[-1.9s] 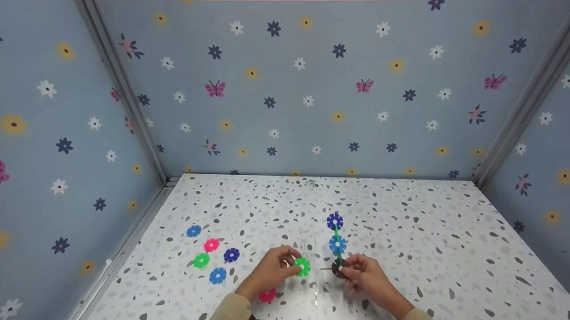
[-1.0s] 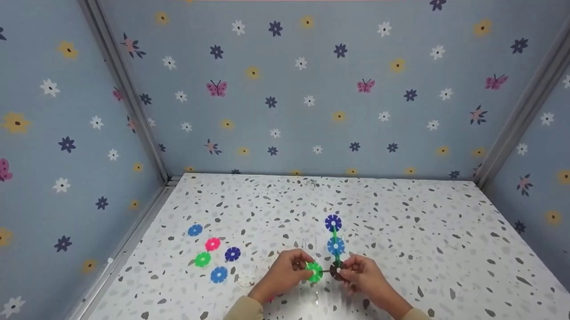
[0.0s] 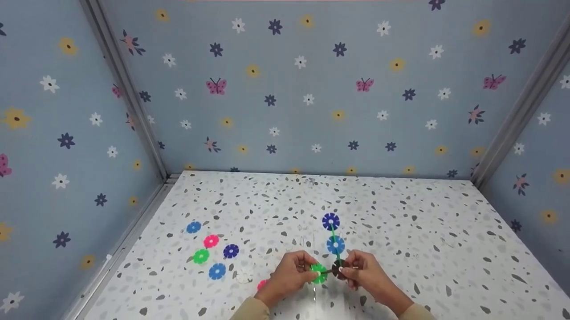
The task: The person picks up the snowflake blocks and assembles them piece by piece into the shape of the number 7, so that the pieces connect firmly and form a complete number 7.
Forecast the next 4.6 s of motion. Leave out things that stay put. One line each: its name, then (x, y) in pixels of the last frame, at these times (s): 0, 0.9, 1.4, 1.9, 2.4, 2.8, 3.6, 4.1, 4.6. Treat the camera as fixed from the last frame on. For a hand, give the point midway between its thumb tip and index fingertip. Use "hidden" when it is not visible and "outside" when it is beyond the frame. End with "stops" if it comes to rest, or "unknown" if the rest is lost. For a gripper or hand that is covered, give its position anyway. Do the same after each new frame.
pink snowflake block: (265, 286) (265, 286) (265, 286) (265, 286) (273, 291) (275, 290) (291, 260) (295, 263) (299, 267)
left hand: (311, 265) (292, 256) (266, 248) (258, 275) (261, 284) (269, 285) (290, 260) (291, 262) (295, 265)

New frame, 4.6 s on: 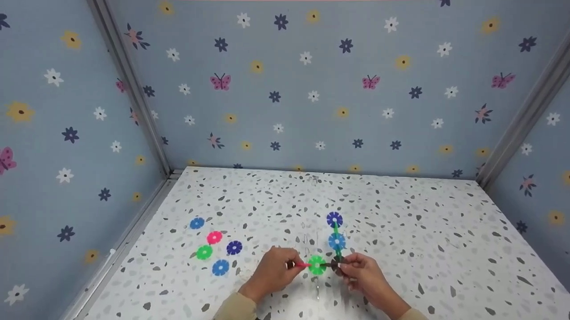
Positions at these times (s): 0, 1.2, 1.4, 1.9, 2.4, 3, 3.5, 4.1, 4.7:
multicolored snowflake block assembly: (337, 243) (340, 233) (333, 225) (337, 226) (342, 227) stops
green snowflake block: (317, 265) (327, 260) (326, 255) (332, 256) (339, 256) stops
pink snowflake block: (303, 265) (313, 264) (318, 259) (323, 262) (330, 263) stops
white snowflake block: (248, 273) (248, 273) (248, 273) (248, 273) hidden hidden hidden (262, 265) (296, 262)
left hand: (298, 262) (310, 261) (310, 258) (317, 259) (287, 254) (249, 266) (242, 268) (259, 262) (296, 258)
right hand: (334, 259) (341, 247) (331, 252) (327, 252) (334, 253) stops

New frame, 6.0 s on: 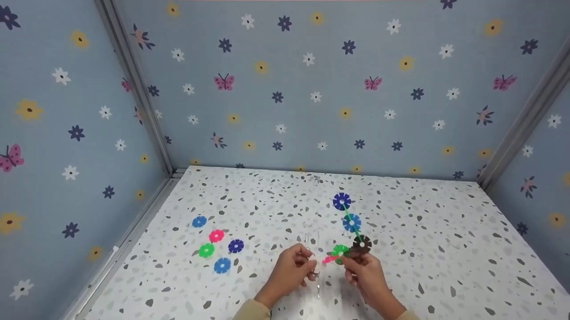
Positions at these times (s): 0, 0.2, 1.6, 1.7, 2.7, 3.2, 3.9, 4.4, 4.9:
dark blue snowflake block: (235, 246) (235, 246) (235, 246) (236, 246) (238, 244) (262, 246) (299, 254) (309, 261) (314, 262)

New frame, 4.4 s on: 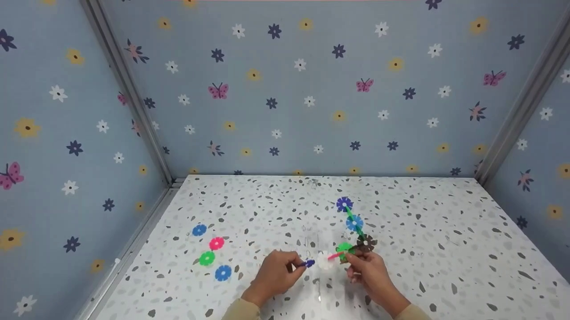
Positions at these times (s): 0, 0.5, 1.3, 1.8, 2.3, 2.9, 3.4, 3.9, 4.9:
dark blue snowflake block: (307, 264) (313, 265) (316, 264) (319, 264) (321, 265) (323, 264) (322, 264) (320, 263) (318, 256)
pink snowflake block: (216, 243) (216, 243) (216, 243) (216, 243) (216, 243) (216, 243) (219, 243) (233, 241) (293, 258)
left hand: (298, 264) (304, 265) (308, 264) (294, 255) (244, 235) (208, 237) (211, 240) (228, 234) (287, 249)

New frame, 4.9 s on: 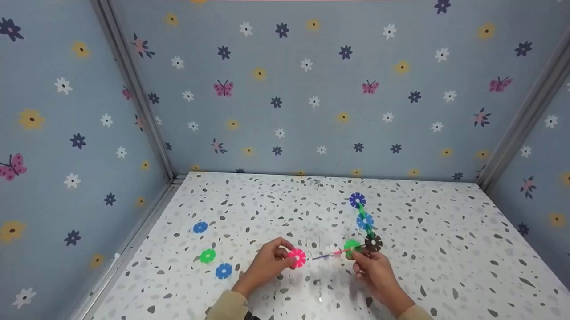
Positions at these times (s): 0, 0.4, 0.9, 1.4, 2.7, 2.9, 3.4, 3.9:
multicolored snowflake block assembly: (365, 223) (367, 222) (368, 221) (367, 224) (373, 220) (376, 221) stops
green snowflake block: (353, 248) (353, 248) (355, 246) (353, 249) (362, 246) (364, 247) stops
pink snowflake block: (340, 252) (340, 252) (342, 251) (341, 253) (350, 251) (351, 252) stops
white snowflake block: (330, 254) (330, 254) (332, 252) (331, 255) (340, 255) stops
dark blue snowflake block: (321, 257) (321, 257) (323, 254) (322, 257) (333, 257) stops
pink snowflake block: (297, 258) (303, 259) (306, 258) (309, 259) (320, 261) stops
left hand: (289, 249) (295, 251) (297, 249) (300, 251) (296, 257) (275, 257) (226, 261) (219, 264)

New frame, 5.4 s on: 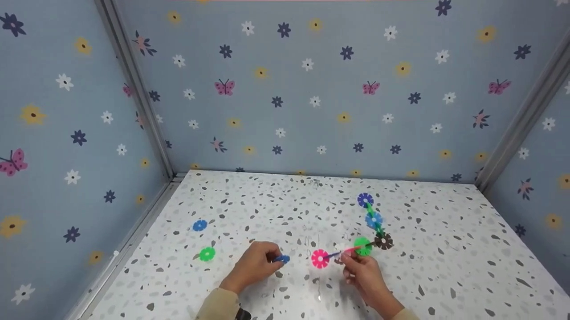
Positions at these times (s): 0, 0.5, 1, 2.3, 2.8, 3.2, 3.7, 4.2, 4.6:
multicolored snowflake block assembly: (374, 221) (372, 223) (370, 223) (382, 225) (386, 229) (386, 229) (384, 228) stops
light blue snowflake block: (281, 259) (295, 264) (302, 265) (308, 258) (311, 260) (311, 262) (309, 264) stops
left hand: (277, 259) (289, 263) (296, 262) (294, 252) (244, 246) (213, 250) (204, 249) stops

